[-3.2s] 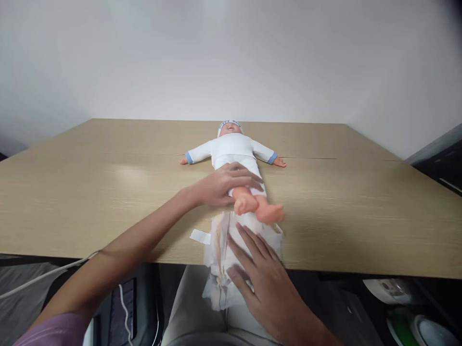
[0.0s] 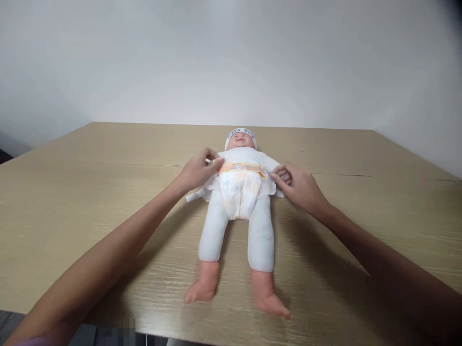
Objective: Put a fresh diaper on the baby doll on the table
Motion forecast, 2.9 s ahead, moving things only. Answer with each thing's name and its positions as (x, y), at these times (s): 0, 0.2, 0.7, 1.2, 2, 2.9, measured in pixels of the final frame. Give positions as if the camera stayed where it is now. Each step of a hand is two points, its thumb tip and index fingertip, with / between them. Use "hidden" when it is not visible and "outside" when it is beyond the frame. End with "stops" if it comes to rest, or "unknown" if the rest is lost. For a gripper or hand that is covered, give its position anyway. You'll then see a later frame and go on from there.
left hand: (222, 160)/(217, 161) (251, 162)/(250, 155) (270, 190)/(263, 176) (235, 175)/(232, 157) (208, 167)/(197, 179) (207, 161)/(207, 164)
right hand: (272, 176)/(274, 177) (278, 193)/(279, 191) (283, 182)/(286, 190) (263, 173)/(262, 176) (216, 186)/(215, 161) (270, 159)/(263, 153)

